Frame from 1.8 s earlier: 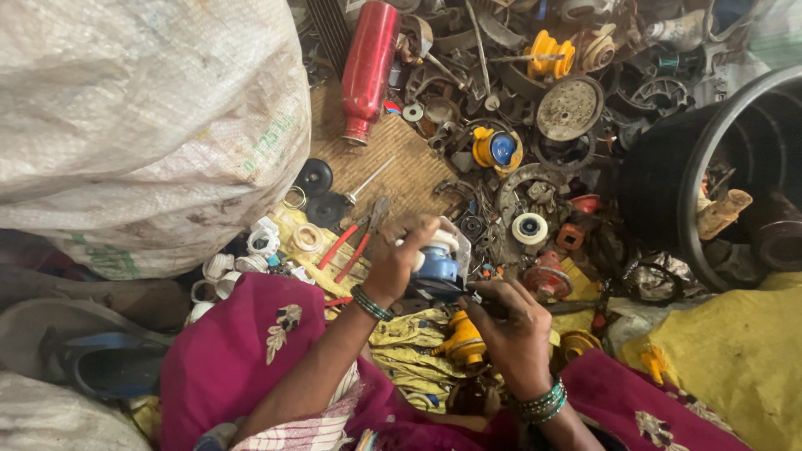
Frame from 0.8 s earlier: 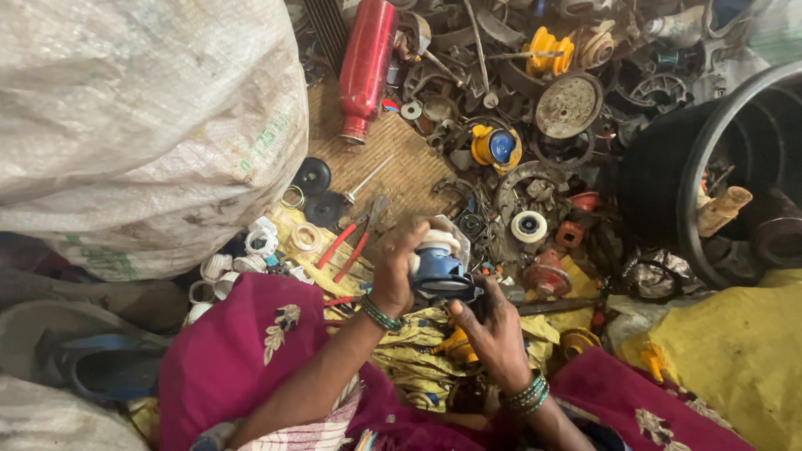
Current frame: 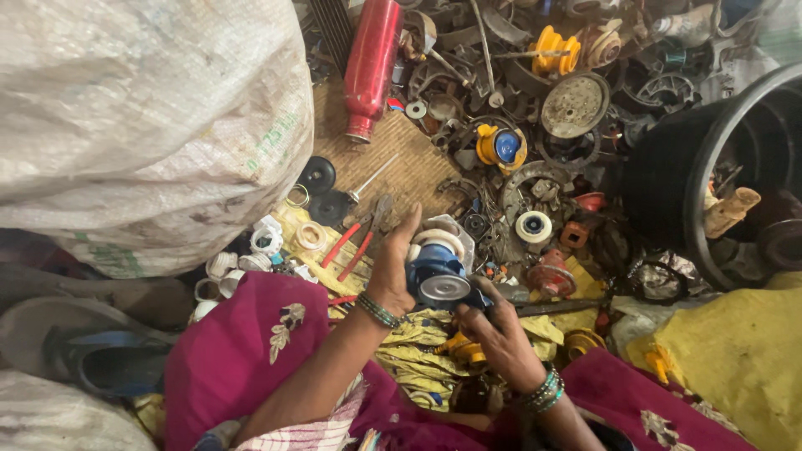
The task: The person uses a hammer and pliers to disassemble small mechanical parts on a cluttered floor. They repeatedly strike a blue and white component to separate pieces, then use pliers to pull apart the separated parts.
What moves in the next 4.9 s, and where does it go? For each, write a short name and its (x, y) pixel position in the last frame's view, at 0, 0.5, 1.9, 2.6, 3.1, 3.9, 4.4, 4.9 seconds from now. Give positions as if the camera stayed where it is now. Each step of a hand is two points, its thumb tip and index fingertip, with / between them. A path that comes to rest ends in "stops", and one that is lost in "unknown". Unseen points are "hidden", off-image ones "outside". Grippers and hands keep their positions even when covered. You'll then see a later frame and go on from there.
blue and white plastic component: (437, 262) (457, 267) (497, 294) (511, 290) (515, 293) (482, 298) (489, 294) (471, 287)
black rubber disc with silver centre: (445, 287) (470, 281) (499, 291) hidden hidden hidden hidden hidden
broken blue plastic rim piece: hidden hidden hidden (529, 274) (528, 274) (511, 277) (499, 280) (625, 264)
left hand: (414, 206)/(445, 224) (435, 230)/(453, 235) (504, 305)/(497, 278) (517, 309)/(510, 275) (516, 322)/(516, 284) (484, 326)/(475, 310) (502, 326)/(481, 321) (519, 373)/(504, 355)
right hand: (464, 307)/(460, 281) (480, 288)/(475, 276) (517, 255)/(524, 259) (554, 253)/(532, 252) (550, 259)/(527, 271) (469, 288)/(495, 267) (511, 250)/(508, 280) (626, 249)/(593, 256)

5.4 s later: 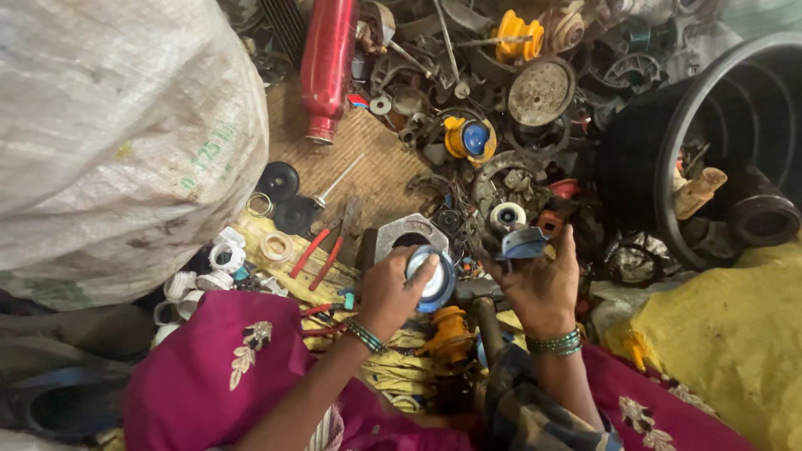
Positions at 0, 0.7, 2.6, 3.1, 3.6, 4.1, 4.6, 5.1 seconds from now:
blue and white plastic component: (429, 277) (435, 260) (424, 239) (428, 247) (445, 250) (445, 243) (443, 241) (448, 250)
broken blue plastic rim piece: (524, 244) (483, 249) hidden hidden hidden hidden hidden hidden
left hand: (436, 258)/(429, 255) (426, 250)/(439, 231) (139, 285)/(72, 240) (413, 280)/(438, 219) (429, 274)/(452, 224) (456, 281)/(448, 206) (443, 246)/(444, 214) (456, 262)/(456, 221)
right hand: (572, 226)/(514, 215) (543, 227)/(477, 228) (594, 226)/(596, 208) (470, 266)/(488, 243) (456, 266)/(463, 233) (473, 259)/(473, 224) (462, 270)/(479, 219) (472, 266)/(477, 238)

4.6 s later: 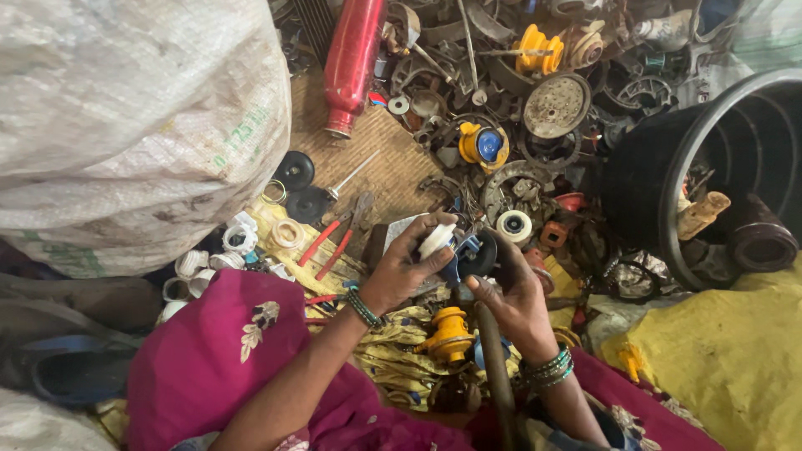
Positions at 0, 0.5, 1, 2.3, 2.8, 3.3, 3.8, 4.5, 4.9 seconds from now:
blue and white plastic component: (451, 251) (456, 259) (448, 249) (437, 257) (436, 256) (431, 256) (423, 258) (346, 187) (342, 188)
black rubber disc with silver centre: (477, 254) (482, 261) (474, 253) (454, 263) (451, 269) (445, 274) (436, 276) (423, 339) (287, 195)
left hand: (451, 255)/(454, 223) (464, 272)/(467, 231) (451, 251)/(450, 222) (430, 240)/(435, 236) (433, 233)/(440, 229) (432, 238)/(437, 235) (422, 238)/(427, 236) (321, 180)/(309, 156) (297, 172)/(325, 152)
right hand: (468, 280)/(488, 231) (478, 277)/(484, 250) (472, 270)/(482, 252) (448, 287)/(457, 297) (470, 267)/(470, 247) (461, 274)/(462, 267) (454, 276)/(455, 278) (427, 328)/(442, 326) (423, 293)/(429, 255)

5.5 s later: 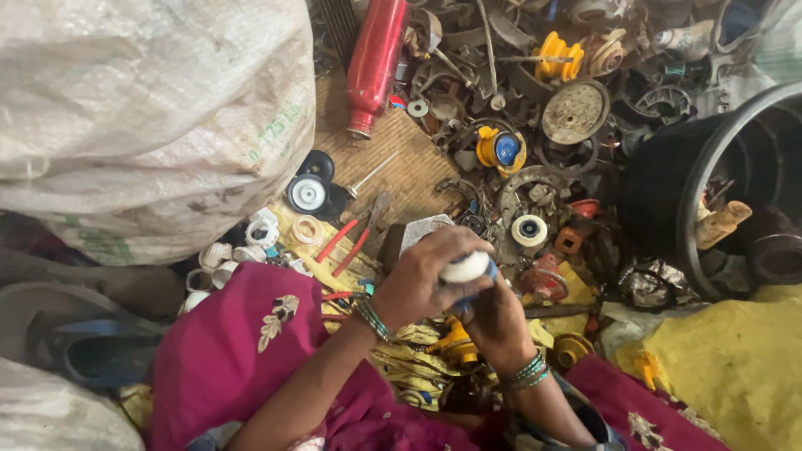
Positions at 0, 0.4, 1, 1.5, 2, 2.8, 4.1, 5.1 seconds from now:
blue and white plastic component: (469, 274) (433, 219) (471, 192) (475, 227) (490, 292) (489, 335) (412, 220) (426, 219)
hammer with wooden handle: (507, 340) (507, 340) (507, 340) (507, 340) (507, 340) hidden (507, 333) (456, 289)
left hand: (482, 277)/(477, 245) (425, 200)/(428, 201) (463, 182)/(456, 179) (468, 219)/(466, 213) (469, 276)/(472, 264) (475, 367)/(510, 305) (404, 221)/(394, 215) (416, 229)/(409, 223)
right hand: (493, 266)/(466, 262) (531, 253)/(512, 248) (361, 337)/(324, 282) (514, 286)/(511, 263) (531, 280)/(500, 272) (525, 273)/(474, 280) (496, 326)/(503, 319) (458, 311)/(482, 280)

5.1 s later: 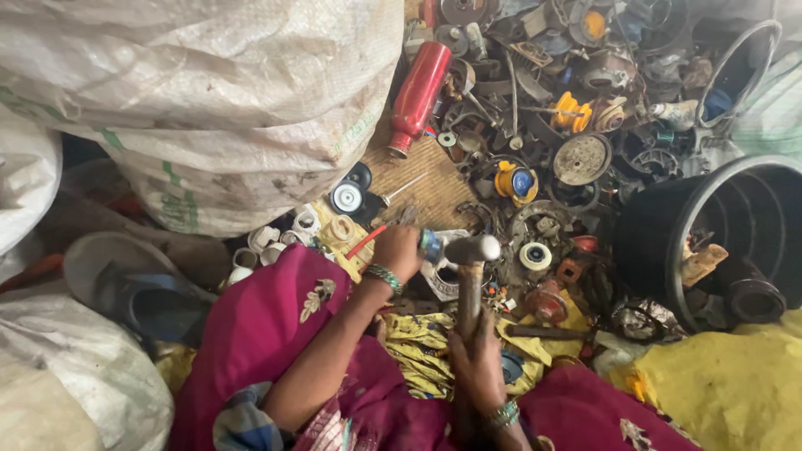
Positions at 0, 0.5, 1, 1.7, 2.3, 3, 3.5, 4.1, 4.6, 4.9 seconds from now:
hammer with wooden handle: (469, 298) (537, 302) (598, 314) (627, 334) (638, 334) (485, 305) (486, 306) (467, 294) (481, 299) (539, 301)
right hand: (456, 334)/(481, 307) (486, 332)/(521, 311) (519, 342)/(559, 335) (522, 346)/(574, 338) (535, 344)/(579, 334) (460, 343)/(487, 321) (460, 340)/(494, 315) (450, 331)/(473, 308) (461, 330)/(484, 314) (497, 348)/(529, 326)

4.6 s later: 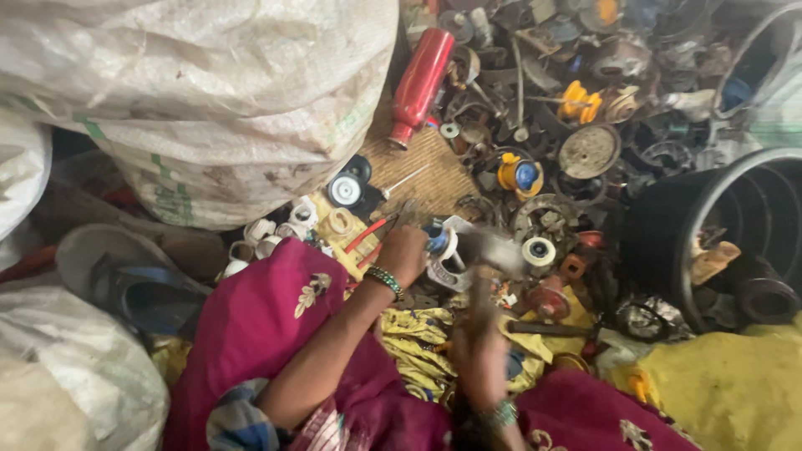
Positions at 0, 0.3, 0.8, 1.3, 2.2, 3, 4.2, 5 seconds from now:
blue and white plastic component: (440, 241) (442, 247) (437, 239) (437, 241) (442, 242) (492, 255) (492, 316) (481, 309)
hammer with wooden handle: (482, 296) (541, 300) (511, 291) (471, 289) (505, 299) (524, 340) stops
left hand: (420, 249)/(423, 247) (422, 255)/(420, 253) (419, 249)/(418, 246) (423, 248)/(424, 246) (428, 255)/(424, 246) (471, 257)/(466, 245) (492, 354)/(493, 268) (495, 327)/(493, 272)
right hand: (463, 325)/(487, 308) (499, 344)/(532, 322) (481, 332)/(512, 304) (473, 326)/(493, 309) (485, 334)/(497, 322) (507, 314)/(518, 281) (496, 341)/(491, 298) (480, 343)/(478, 315)

